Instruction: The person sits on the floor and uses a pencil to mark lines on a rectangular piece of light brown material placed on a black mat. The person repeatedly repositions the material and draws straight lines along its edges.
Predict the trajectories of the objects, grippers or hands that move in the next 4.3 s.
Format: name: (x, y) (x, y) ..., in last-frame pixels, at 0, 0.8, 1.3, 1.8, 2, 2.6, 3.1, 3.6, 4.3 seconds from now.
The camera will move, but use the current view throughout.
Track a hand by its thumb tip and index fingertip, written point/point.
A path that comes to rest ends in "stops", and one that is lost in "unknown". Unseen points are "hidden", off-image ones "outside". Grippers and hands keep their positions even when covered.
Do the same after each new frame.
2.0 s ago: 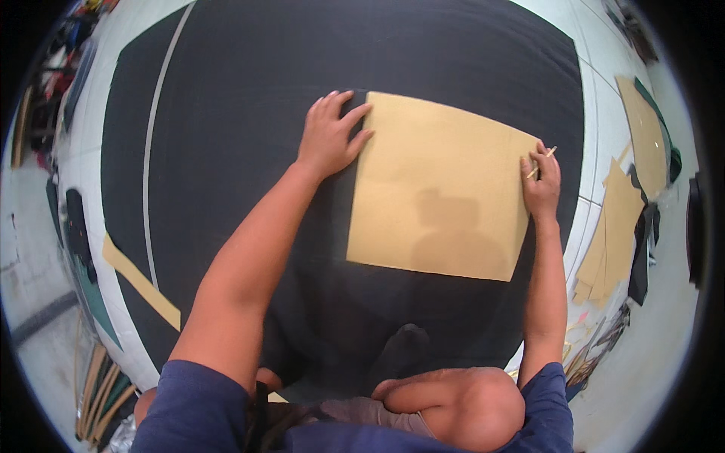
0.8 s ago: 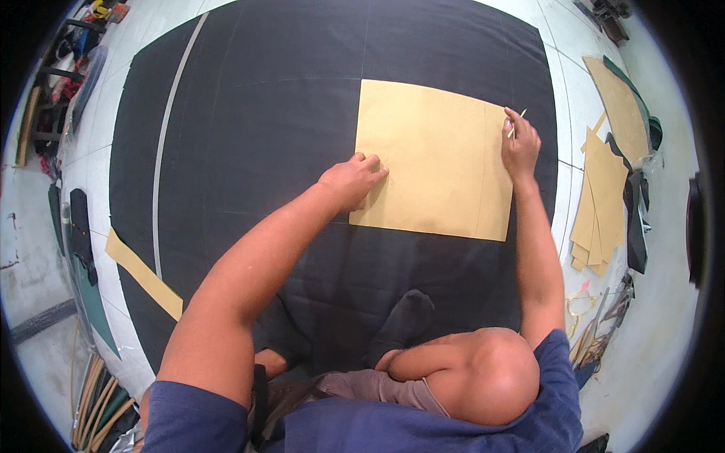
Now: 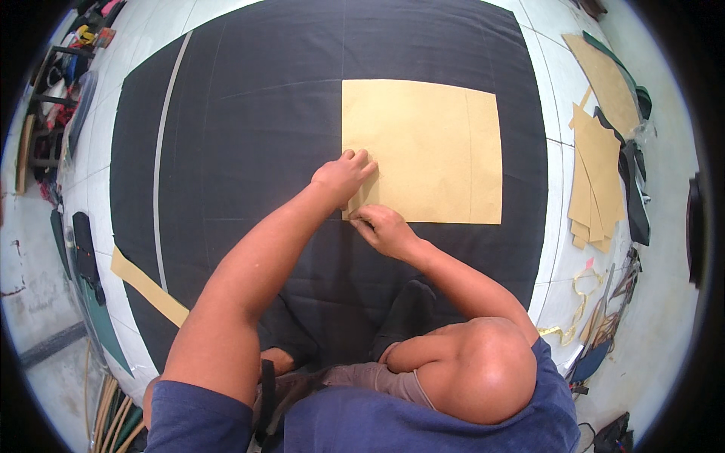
thin white marking pencil: (361, 219) (396, 222) (390, 222) (426, 222) (437, 221) (475, 223) (484, 239) (476, 276) (469, 224)
left hand: (341, 202)/(373, 163) (342, 204)/(382, 164) (339, 205)/(384, 167) (393, 209)/(382, 167) (396, 210)/(383, 168) (392, 212)/(380, 170) (390, 211)/(379, 169) (397, 202)/(382, 160) (385, 209)/(370, 167)
right hand: (355, 223)/(354, 218) (392, 225)/(391, 220) (384, 227)/(385, 222) (419, 225)/(420, 219) (429, 225)/(430, 220) (466, 224)/(466, 223) (481, 237)/(470, 241) (476, 270)/(468, 259) (469, 229)/(469, 213)

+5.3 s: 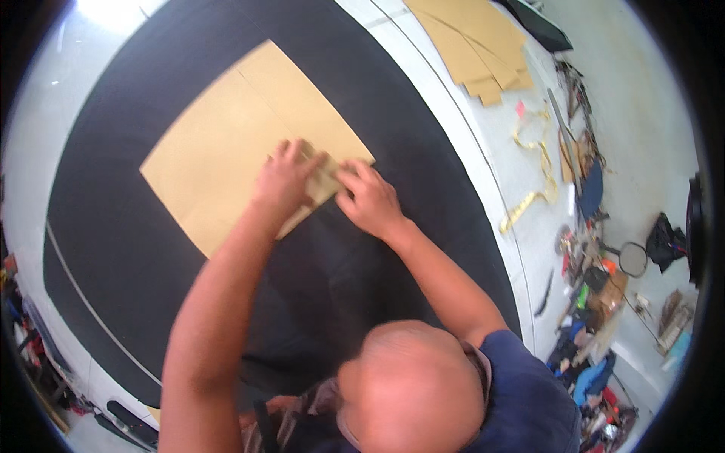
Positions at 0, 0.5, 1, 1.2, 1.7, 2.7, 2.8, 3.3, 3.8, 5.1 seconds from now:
thin white marking pencil: hidden hidden hidden hidden (338, 199) (355, 178) (356, 177) (386, 157) (389, 159) (282, 38)
left hand: (305, 202)/(323, 150) (288, 198)/(306, 149) (293, 200)/(304, 149) (306, 205)/(317, 153) (311, 201)/(332, 146) (321, 183)/(347, 148) (330, 175)/(356, 153) (334, 174)/(367, 157) (339, 190)/(365, 160) unknown
right hand: (345, 188)/(338, 173) outside outside (259, 23)/(247, 21) (335, 204)/(333, 197) (352, 183)/(352, 179) (355, 181)/(355, 178) (382, 158)/(381, 156) (387, 159)/(384, 157) (281, 46)/(287, 45)

